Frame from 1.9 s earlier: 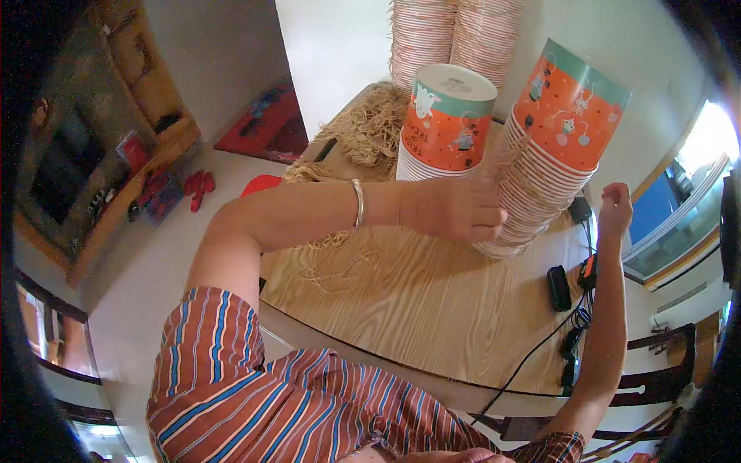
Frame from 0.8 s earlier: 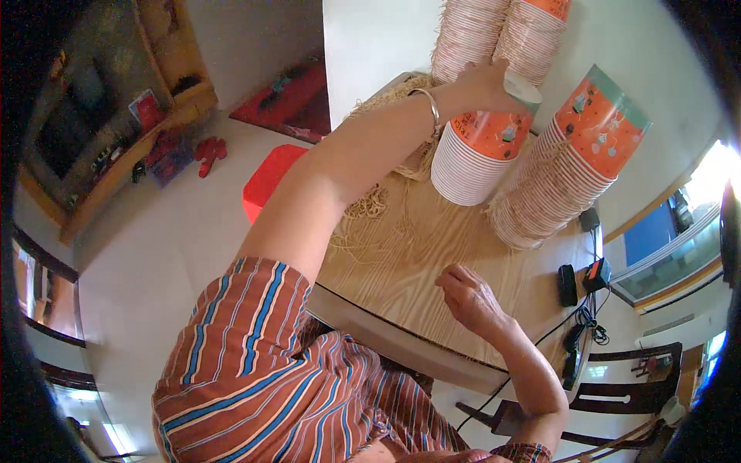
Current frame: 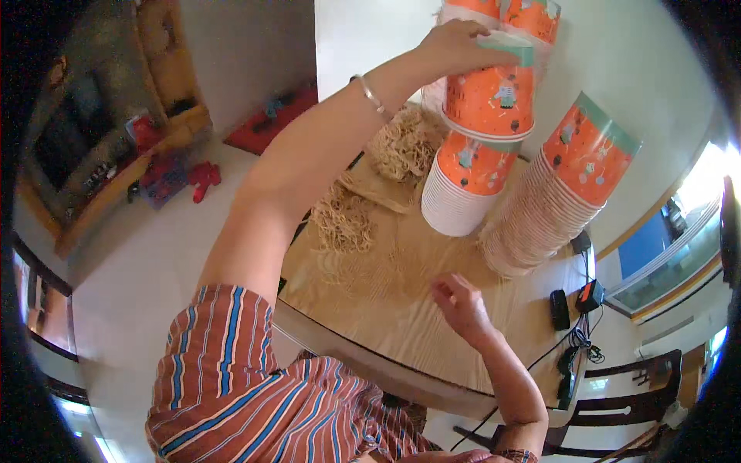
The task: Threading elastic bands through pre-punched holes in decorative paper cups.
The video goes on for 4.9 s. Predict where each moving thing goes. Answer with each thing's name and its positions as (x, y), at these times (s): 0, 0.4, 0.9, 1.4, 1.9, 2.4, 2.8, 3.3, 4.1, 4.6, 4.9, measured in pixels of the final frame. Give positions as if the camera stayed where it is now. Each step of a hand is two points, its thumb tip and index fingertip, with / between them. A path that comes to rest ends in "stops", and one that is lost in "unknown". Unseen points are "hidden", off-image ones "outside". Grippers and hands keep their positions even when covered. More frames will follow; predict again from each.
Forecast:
orange and teal paper cup: (491, 88) (437, 125) (347, 194) (330, 214) (347, 231) (251, 178) (259, 196) (261, 214) (361, 324) (428, 327) (422, 325)
orange and teal paper cup: (487, 138) (449, 189) (378, 241) (368, 255) (406, 251) (462, 208) (445, 159) (440, 247) (426, 235) stops
left hand: (514, 70)/(481, 37) (425, 82)/(417, 69) (317, 170)/(319, 159) (300, 182)/(297, 164) (318, 203)/(339, 180) (203, 177)/(230, 160) (205, 194)/(235, 177) (197, 211)/(235, 193) (334, 291)/(372, 294) (307, 281)/(307, 272) (340, 296)/(340, 288)
right hand: (436, 293)/(436, 281) (464, 198)/(449, 190) (376, 236)/(371, 234) (364, 253)/(358, 249) (379, 287)/(383, 284) (490, 275)/(491, 269) (512, 229)/(512, 216) (448, 276)/(453, 265) (403, 389)/(394, 375) (449, 357)/(449, 357) (443, 352)/(443, 348)

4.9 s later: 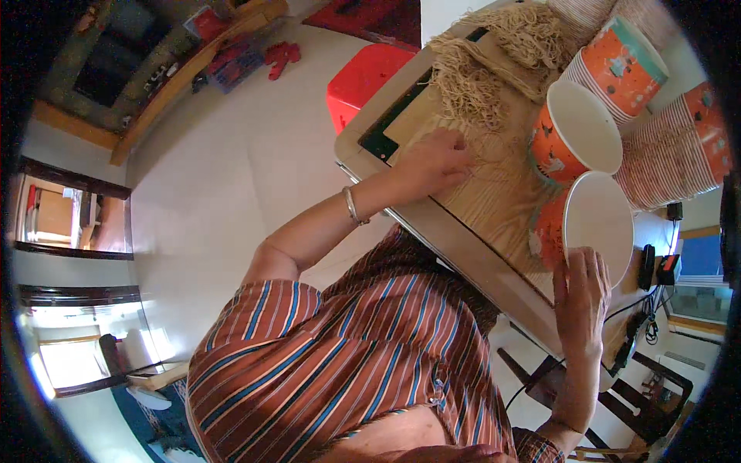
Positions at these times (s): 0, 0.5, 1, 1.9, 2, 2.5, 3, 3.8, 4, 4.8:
thin beige elastic string: hidden hidden (483, 193) (487, 193) (493, 185) (522, 182) (537, 238) (513, 227) (513, 234) (554, 254)
left hand: (463, 176)/(465, 166) (466, 180)/(467, 168) (468, 193)/(466, 182) (465, 207)/(463, 198) (467, 205)/(466, 196) (455, 145)/(477, 132) (542, 202)/(506, 253) (511, 221)/(499, 233) (512, 231)/(505, 236) (540, 255)/(550, 249)
right hand: (565, 270)/(568, 265) (468, 262)/(472, 260) (471, 234)/(467, 242) (504, 187)/(501, 186) (505, 190)/(504, 183) (577, 194)/(575, 193) (569, 210)/(570, 206) (516, 238)/(522, 233) (519, 248)/(526, 243) (550, 267)/(556, 261)

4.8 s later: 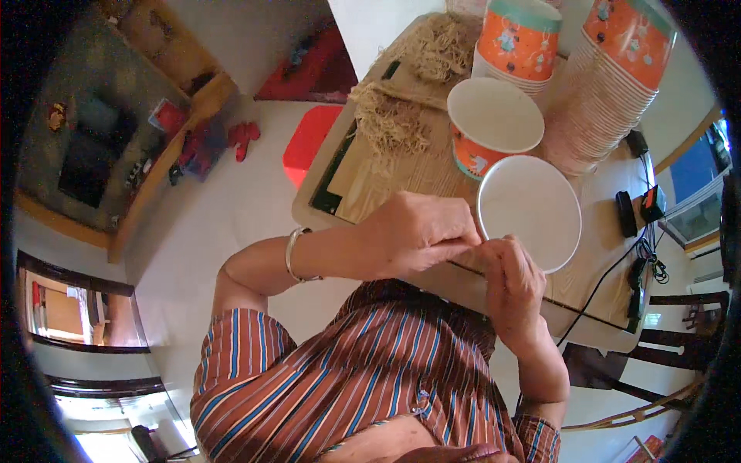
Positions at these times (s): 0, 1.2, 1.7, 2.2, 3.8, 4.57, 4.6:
orange and teal paper cup: (529, 213) (529, 213) (529, 213) (539, 221) (539, 230) stops
thin beige elastic string: (480, 244) (503, 234) (508, 264) (518, 261) (508, 256) (503, 252) (503, 251)
left hand: (464, 250)/(472, 241) (478, 236)/(501, 227) (462, 203)/(485, 196) (481, 257)/(506, 250) (476, 226)/(481, 213) stops
right hand: (485, 257)/(487, 250) (508, 246)/(513, 242) (524, 243)/(524, 238) (528, 223)/(527, 231) (499, 226)/(501, 228) (494, 217)/(492, 224) (494, 216)/(492, 224)

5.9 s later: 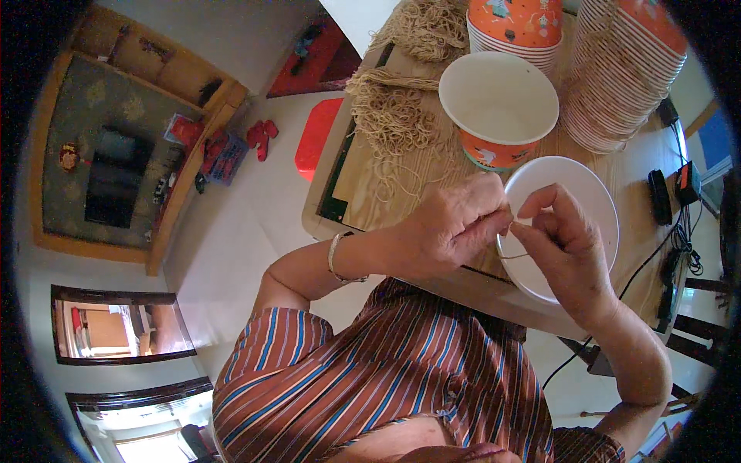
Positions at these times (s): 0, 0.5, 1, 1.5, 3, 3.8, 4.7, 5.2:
orange and teal paper cup: (558, 228) (558, 228) (558, 228) (558, 228) (553, 234) (552, 235) (554, 241) (551, 243)
left hand: (504, 226)/(500, 221) (501, 226)/(504, 220) (506, 222)/(510, 209) (494, 227)/(510, 212) (477, 228)/(483, 210) (476, 229)/(482, 212) (478, 233)/(484, 225) (471, 230)/(478, 226)
right hand: (518, 226)/(526, 227) (525, 221)/(526, 223) (526, 227)/(529, 227) (523, 220)/(524, 221) (508, 225)/(509, 235) (505, 222)/(511, 231) (502, 221)/(499, 234) (501, 222)/(497, 238)

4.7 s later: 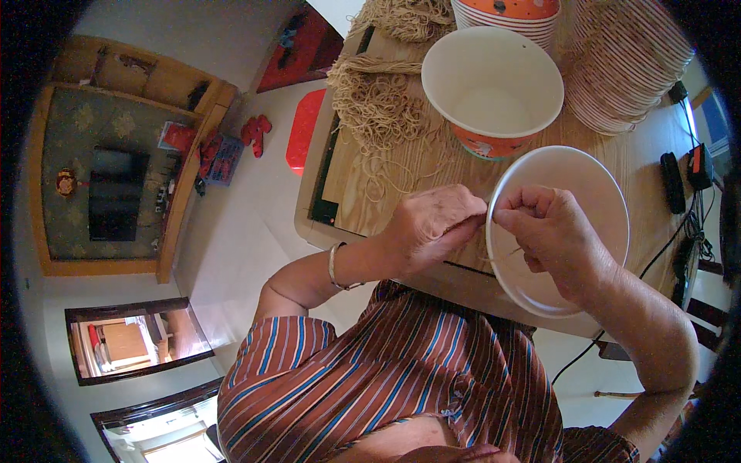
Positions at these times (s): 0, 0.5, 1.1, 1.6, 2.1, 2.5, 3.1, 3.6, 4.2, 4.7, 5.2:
orange and teal paper cup: (557, 230) (554, 233) (558, 234) (552, 214) (548, 213) (555, 203) (557, 205) (559, 206) (567, 204) (566, 192) (568, 181)
thin beige elastic string: (507, 255) (505, 256) (475, 202) (499, 219) (500, 199) (478, 195) (462, 198) (517, 184) (495, 195) (507, 218) hidden
left hand: (475, 225)/(481, 216) (468, 221)/(475, 217) (439, 181)/(446, 174) (514, 157)/(518, 151) (520, 158)/(526, 149) (466, 147)/(473, 141) (375, 110)/(381, 107) (490, 211)/(498, 175) (441, 222)/(451, 203) (459, 264)/(463, 251) (561, 267)/(576, 255)
right hand: (500, 211)/(498, 224) (497, 212)/(496, 230) (500, 227)/(503, 233) (518, 215)/(517, 194) (530, 199)/(515, 167) (532, 184)/(529, 169) (529, 180)/(533, 178) (521, 173)/(529, 184) (527, 168)/(534, 177) (520, 169)/(530, 178) (521, 146)/(530, 154)

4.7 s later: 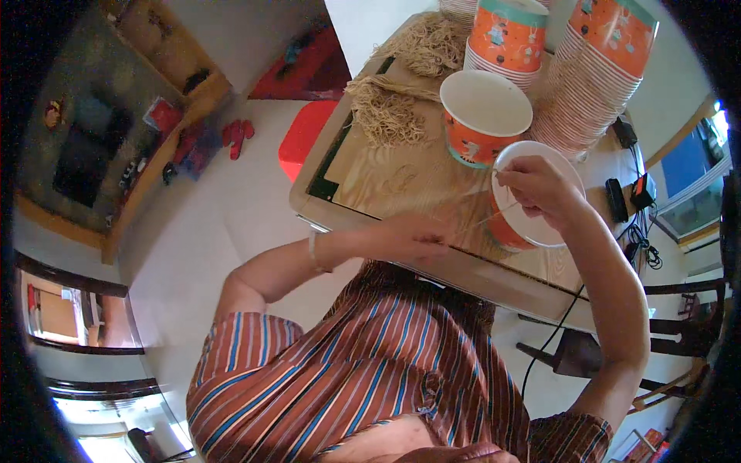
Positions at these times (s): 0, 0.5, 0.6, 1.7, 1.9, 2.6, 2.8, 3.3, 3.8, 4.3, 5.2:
thin beige elastic string: (486, 216) hidden hidden (503, 198) (504, 195) (502, 195) (498, 197) (499, 195) (500, 193) (501, 197) (503, 188)
left hand: (441, 255)/(443, 247) (537, 245)/(549, 236) (537, 233)/(546, 224) (498, 207)/(493, 192) (505, 202)/(495, 185) (500, 194)/(502, 197) (494, 196)/(498, 196) (489, 178)/(498, 212) (493, 192)/(493, 212) (498, 203)/(495, 212) (494, 202)/(492, 194)
right hand: (501, 177)/(508, 185) (504, 160)/(509, 168) (504, 167)/(511, 172) (510, 173)/(508, 185) (514, 175)/(507, 183) (508, 176)/(502, 181) (508, 179)/(503, 184) (511, 185)/(507, 190) (510, 187)/(506, 192) (520, 183)/(510, 191) (510, 186)/(514, 191)

